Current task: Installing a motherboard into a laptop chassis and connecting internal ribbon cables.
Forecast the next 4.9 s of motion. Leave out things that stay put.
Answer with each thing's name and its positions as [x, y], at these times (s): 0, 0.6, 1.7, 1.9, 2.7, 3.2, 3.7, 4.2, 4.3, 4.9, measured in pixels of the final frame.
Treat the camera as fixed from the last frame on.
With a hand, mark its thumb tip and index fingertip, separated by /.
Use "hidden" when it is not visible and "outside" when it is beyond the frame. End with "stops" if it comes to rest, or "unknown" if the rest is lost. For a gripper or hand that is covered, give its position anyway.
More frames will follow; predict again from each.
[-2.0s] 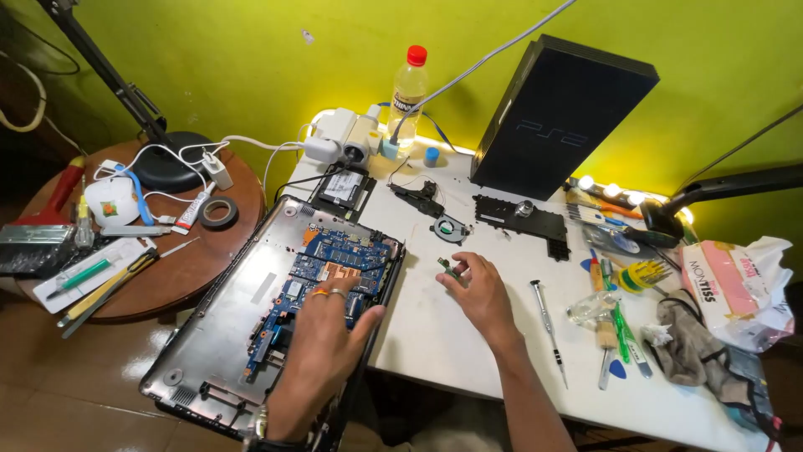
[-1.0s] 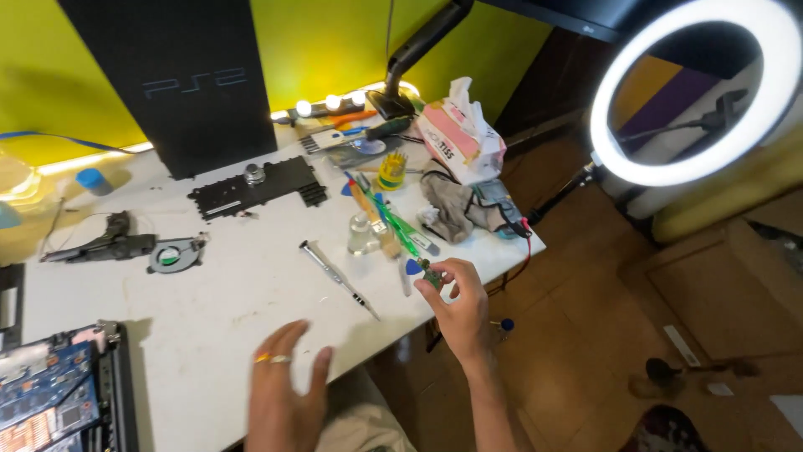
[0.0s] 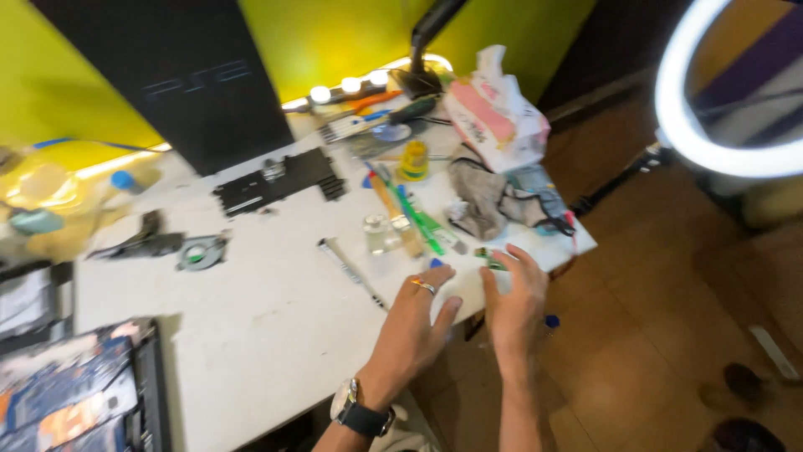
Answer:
small green circuit board: [491, 260] [469, 285] stops
blue laptop motherboard: [73, 412] [33, 429] [67, 411] [68, 412] [26, 434] [85, 410] [235, 290] [159, 346] [176, 335] [153, 341]
laptop bottom cover with rectangular opening: [82, 402] [82, 402] [82, 402] [82, 402] [82, 402] [82, 402] outside outside outside outside
left hand: [456, 300]/[450, 271] outside outside outside outside outside outside outside outside outside
right hand: [487, 268]/[494, 254] [132, 411]/[124, 374] [139, 386]/[106, 345] [137, 379]/[99, 345] [64, 365]/[59, 325] [156, 354]/[166, 331] [281, 314]/[278, 289] [205, 368]/[204, 334] [216, 345]/[212, 314] [188, 309]/[173, 293]

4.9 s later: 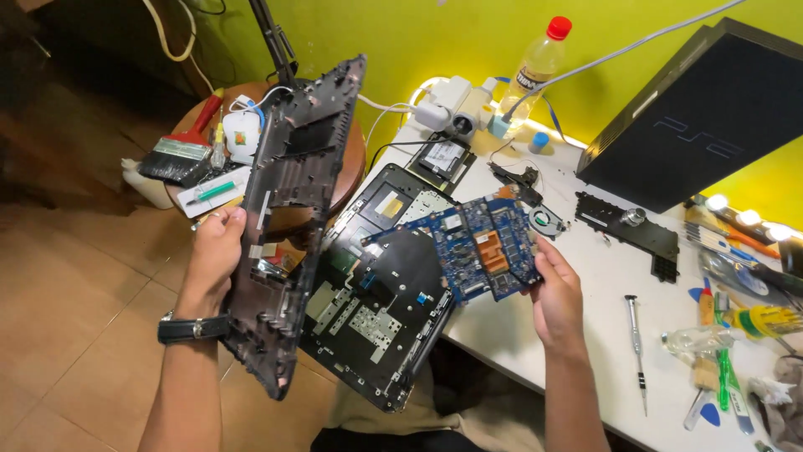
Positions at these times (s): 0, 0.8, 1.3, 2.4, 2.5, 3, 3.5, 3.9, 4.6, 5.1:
blue laptop motherboard: [487, 247] [417, 257] [410, 250] [436, 269] [437, 269] [441, 265] [444, 262] [470, 274] [601, 366] [627, 382]
laptop bottom cover with rectangular opening: [296, 220] [237, 273] [218, 295] [438, 246] [450, 253] [444, 275] [441, 259] [480, 265] [629, 337] [647, 353]
black laptop keyboard chassis: [383, 286] [383, 286] [383, 286] [383, 286] [383, 286] [347, 276] [343, 310] [345, 317] [465, 324] [508, 310]
left hand: [248, 215]/[257, 215] [256, 276]/[270, 276] [264, 279]/[281, 280] [349, 215]/[347, 241] [359, 223]/[371, 219] [301, 264]/[308, 269] [281, 314]/[296, 312] [281, 299]/[295, 313] [430, 244]/[435, 261] [490, 231]/[488, 244]
right hand: [540, 254]/[533, 235] [464, 235]/[450, 224] [425, 243]/[445, 216] [512, 255]/[504, 267] [522, 259]/[512, 272] [508, 282]/[498, 285] [512, 272]/[494, 279] [563, 289]/[531, 299] [732, 403]/[690, 405] [750, 431]/[718, 432]

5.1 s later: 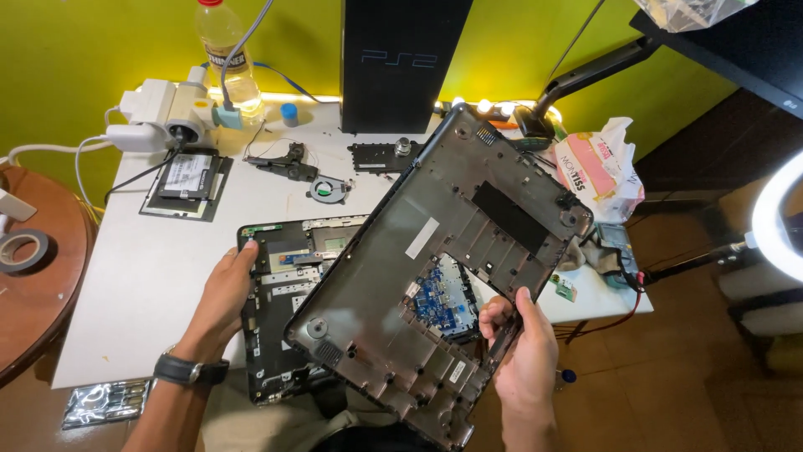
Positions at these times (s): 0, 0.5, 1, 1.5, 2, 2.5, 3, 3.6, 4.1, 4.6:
blue laptop motherboard: [440, 303] [404, 288] [408, 281] [421, 277] [421, 277] [421, 277] [421, 277] [421, 277] [387, 284] [399, 288]
laptop bottom cover with rectangular opening: [442, 270] [393, 273] [386, 269] [307, 283] [130, 363] [138, 360] [150, 352] [149, 347] [135, 340] [135, 340]
black laptop keyboard chassis: [320, 301] [295, 248] [302, 239] [364, 277] stops
left hand: [252, 241]/[268, 250] [267, 225]/[256, 252] [264, 235]/[272, 235] [197, 237]/[230, 248] [10, 378]/[24, 400] [35, 369]/[57, 359] [48, 355]/[58, 350] [72, 323]/[47, 302] [328, 267]/[332, 247] [326, 275]/[317, 249]
right hand: [521, 291]/[503, 306] [478, 283]/[453, 301] [465, 276]/[447, 294] [386, 268]/[376, 279] [189, 315]/[206, 317] [200, 313]/[228, 293] [205, 308]/[230, 295] [213, 303]/[231, 289] [377, 269]/[374, 260] [430, 284]/[441, 269]

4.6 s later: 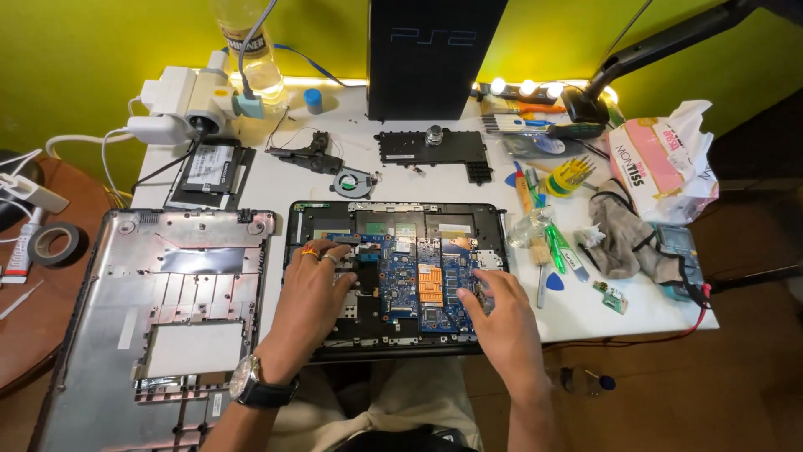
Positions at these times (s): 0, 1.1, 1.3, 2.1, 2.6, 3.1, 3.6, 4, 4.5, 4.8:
blue laptop motherboard: [428, 285] [432, 280] [442, 282] [415, 262] [452, 327] [451, 293] [411, 236] [374, 233] [389, 248] [397, 256]
left hand: [352, 275]/[342, 247] [359, 289]/[357, 254] [360, 288]/[356, 255] [358, 308]/[361, 275] [382, 347]/[389, 316] [373, 309]/[378, 285] [346, 289]/[340, 253] [301, 267]/[291, 232] [313, 278]/[306, 238] [310, 291]/[308, 247]
right hand: [462, 290]/[475, 272] [481, 272]/[484, 254] [491, 271]/[494, 253] [449, 315]/[461, 269] [562, 329]/[513, 289] [500, 280]/[512, 253] [453, 285]/[472, 247] [490, 274]/[528, 241] [421, 274]/[452, 224] [431, 266]/[437, 234]

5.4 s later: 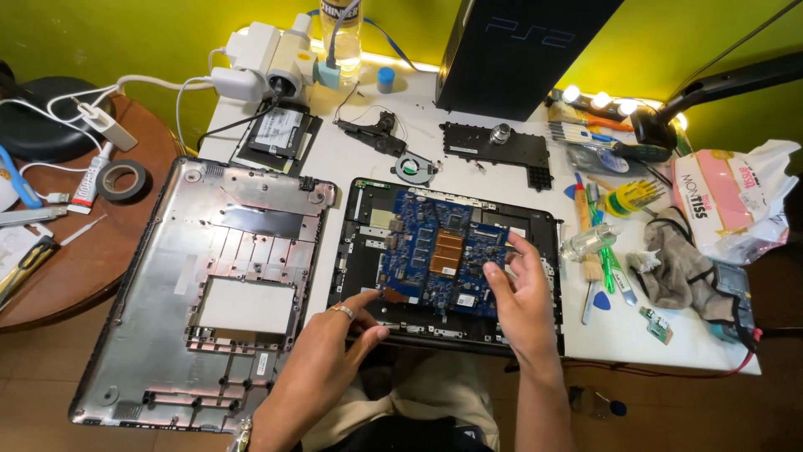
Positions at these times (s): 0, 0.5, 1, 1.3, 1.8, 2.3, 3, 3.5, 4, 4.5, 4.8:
blue laptop motherboard: [447, 254] [432, 254] [430, 253] [441, 245] [454, 232] [461, 237] [430, 235] [403, 222] [394, 219] [395, 221] [408, 220]
left hand: [385, 331]/[378, 290] [414, 346]/[403, 314] [433, 336]/[427, 328] [435, 338]/[433, 324] [424, 334]/[425, 333] [428, 327]/[430, 332] [391, 317]/[397, 313] [343, 300]/[352, 296] [339, 301]/[350, 293] [346, 303]/[355, 296] [371, 306]/[373, 300]
right hand: [491, 266]/[507, 236] [474, 263]/[492, 236] [473, 266]/[491, 237] [480, 261]/[516, 224] [486, 266]/[499, 247] [494, 270]/[505, 248] [464, 273]/[479, 252] [426, 274]/[444, 248] [417, 272]/[440, 246] [418, 276]/[443, 251] [434, 270]/[457, 253]

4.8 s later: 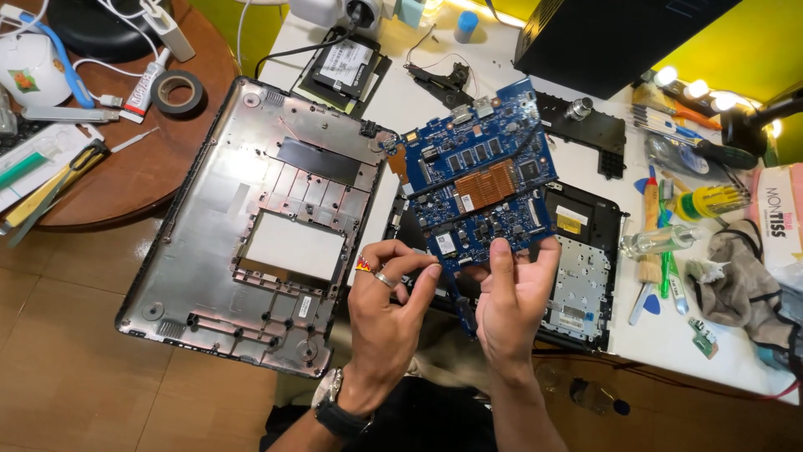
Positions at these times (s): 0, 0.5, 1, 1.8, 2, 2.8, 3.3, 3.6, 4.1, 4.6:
blue laptop motherboard: [481, 185] [487, 196] [490, 198] [502, 200] [503, 199] [508, 200] [506, 199] [507, 199] [507, 200] [514, 199]
left hand: [435, 269]/[437, 263] [469, 276]/[467, 269] [477, 273]/[462, 260] [466, 269]/[473, 266] [473, 272]/[477, 271] [474, 271]/[474, 270] [472, 268]/[473, 269] [471, 267]/[472, 265] [477, 267]/[472, 267] [478, 269]/[475, 252]
right hand: [502, 243]/[525, 228] [514, 249]/[532, 225] [514, 254]/[534, 238] [521, 258]/[546, 247] [522, 257]/[545, 248] [524, 260]/[548, 251] [523, 258]/[546, 250] [523, 259]/[548, 251] [524, 260]/[547, 253] [529, 262]/[556, 255]

